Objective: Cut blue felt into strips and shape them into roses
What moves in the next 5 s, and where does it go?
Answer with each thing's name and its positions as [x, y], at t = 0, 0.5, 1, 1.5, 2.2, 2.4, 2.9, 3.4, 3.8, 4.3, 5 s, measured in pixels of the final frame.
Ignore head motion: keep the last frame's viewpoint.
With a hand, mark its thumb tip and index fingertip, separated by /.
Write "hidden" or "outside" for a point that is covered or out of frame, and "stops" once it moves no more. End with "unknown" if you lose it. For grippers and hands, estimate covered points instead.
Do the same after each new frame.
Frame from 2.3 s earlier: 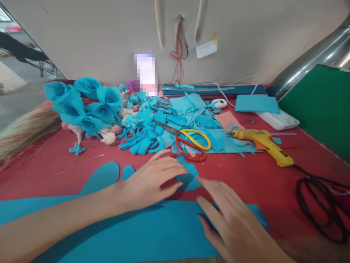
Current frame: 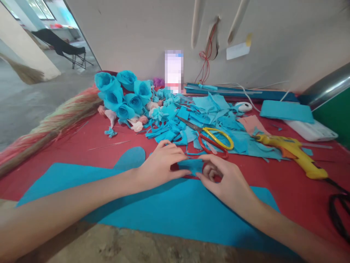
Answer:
medium blue felt petal stack: [191, 167] [194, 167] [191, 170] [194, 162] [190, 163] [191, 163] [195, 162] [194, 160] [194, 163] [194, 162] [193, 165]
left hand: [192, 175]/[187, 165] [190, 170]/[192, 167] [189, 174]/[192, 168] [193, 167]/[194, 161] [188, 153]/[192, 154] [189, 154]/[190, 153] [191, 163]/[192, 164] [188, 158]/[190, 158] [190, 159]/[191, 160] [194, 164]/[193, 153] [192, 164]/[193, 158]
right hand: [200, 172]/[196, 163] [204, 167]/[200, 167] [201, 170]/[195, 167] [199, 166]/[195, 162] [199, 164]/[201, 162] [199, 161]/[203, 163] [203, 164]/[201, 161] [206, 164]/[201, 162] [204, 164]/[202, 165] [206, 164]/[204, 167] [205, 167]/[205, 171]

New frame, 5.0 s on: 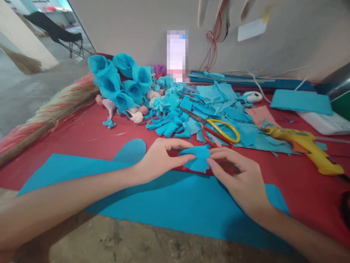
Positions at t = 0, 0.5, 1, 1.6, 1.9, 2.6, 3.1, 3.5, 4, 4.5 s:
medium blue felt petal stack: [197, 159] [197, 160] [196, 158] [195, 157] [194, 155] [202, 146] [202, 147] stops
left hand: [195, 157]/[197, 151] [194, 158]/[196, 152] [194, 155]/[196, 151] [194, 151]/[194, 148] [194, 149]/[194, 145] [225, 125]/[234, 122] [224, 133]/[219, 132] [225, 135]/[220, 130] [229, 149]/[237, 131] [227, 154]/[240, 136]
right hand: [210, 160]/[209, 165] [210, 159]/[209, 160] [207, 162]/[207, 166] [202, 164]/[202, 168] [198, 167]/[197, 171] [201, 161]/[203, 175] [203, 169]/[206, 177] [203, 168]/[204, 167] [202, 167]/[202, 173] [201, 166]/[201, 176]

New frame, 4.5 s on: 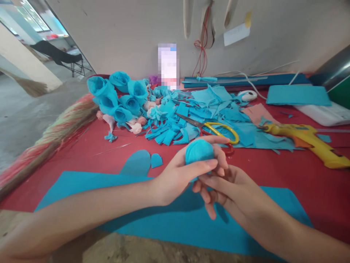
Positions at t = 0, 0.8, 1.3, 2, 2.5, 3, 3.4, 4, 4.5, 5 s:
medium blue felt petal stack: [200, 155] [207, 141] hidden hidden hidden [112, 175] [110, 174] [116, 176] [104, 177] [104, 177]
small blue felt petal: [156, 161] [156, 161] [156, 161] [156, 161] [156, 161] [156, 161] [146, 165] [111, 173] [119, 168] [118, 170]
left hand: [221, 160]/[233, 140] [228, 164]/[222, 134] [243, 182]/[219, 156] [209, 169]/[199, 137] [131, 148]/[122, 156] [132, 165]/[121, 166] [133, 163]/[128, 165] [132, 164]/[138, 156] [128, 165]/[136, 156] [119, 178]/[132, 173]
right hand: [197, 174]/[200, 183] [205, 157]/[210, 161] [202, 163]/[203, 166] [192, 163]/[196, 170] [162, 176]/[165, 174] [158, 158]/[150, 157] [153, 160]/[156, 156] [134, 167]/[140, 166] [137, 167]/[140, 163] [144, 159]/[144, 156]

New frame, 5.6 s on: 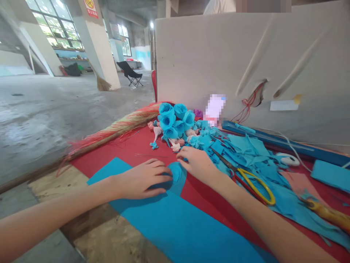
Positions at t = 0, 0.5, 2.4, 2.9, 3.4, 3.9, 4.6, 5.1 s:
large blue felt petal stack: [175, 181] [178, 180] [183, 171] stops
long blue felt sheet: [168, 218] [168, 218] [180, 221] [181, 221] [189, 231] [190, 234] [182, 225] [182, 221]
left hand: [165, 192]/[173, 183] [170, 191]/[175, 181] [174, 255]/[182, 241] [174, 237]/[175, 237] [179, 210]/[186, 204] [185, 208]/[188, 206] [187, 200]/[186, 200] [172, 249]/[184, 236]
right hand: [179, 159]/[177, 161] [159, 156]/[161, 152] outside outside outside [270, 254]/[259, 251] outside/[233, 252] outside

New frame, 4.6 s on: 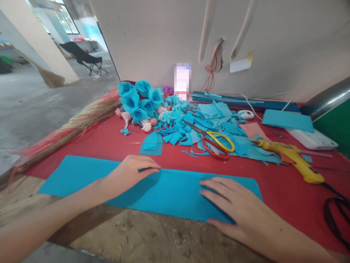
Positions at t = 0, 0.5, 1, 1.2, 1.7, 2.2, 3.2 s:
long blue felt sheet: [159, 189] [159, 186] [151, 211] [151, 211] [149, 197] [138, 179] [132, 171]
red and yellow scissors: [210, 140] [210, 140] [210, 140] [210, 136] [209, 131] [232, 125] [256, 125]
left hand: [159, 168]/[161, 170] [153, 209]/[162, 197] [144, 171]/[149, 171] [154, 174]/[163, 164] [156, 177]/[160, 158] [153, 164]/[157, 150] [198, 170]/[206, 161]
right hand: [210, 208]/[201, 193] [222, 208]/[203, 203] [224, 148]/[217, 148] [219, 145]/[212, 141] [206, 135]/[209, 129] [230, 128]/[230, 120] [243, 116]/[248, 116]

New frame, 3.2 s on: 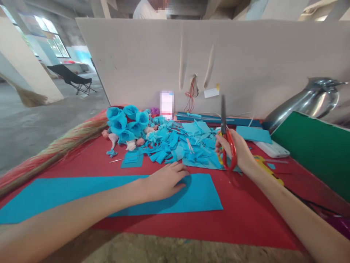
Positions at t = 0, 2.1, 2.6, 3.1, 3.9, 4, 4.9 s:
long blue felt sheet: [116, 196] [127, 189] stops
red and yellow scissors: [225, 142] [236, 142] [232, 142] [233, 143] [229, 144] [228, 144] hidden
right hand: [214, 136]/[219, 135] [221, 138]/[227, 143] [220, 139]/[224, 144] [221, 140]/[224, 142] [217, 142]/[219, 143] [217, 143]/[218, 143] unknown

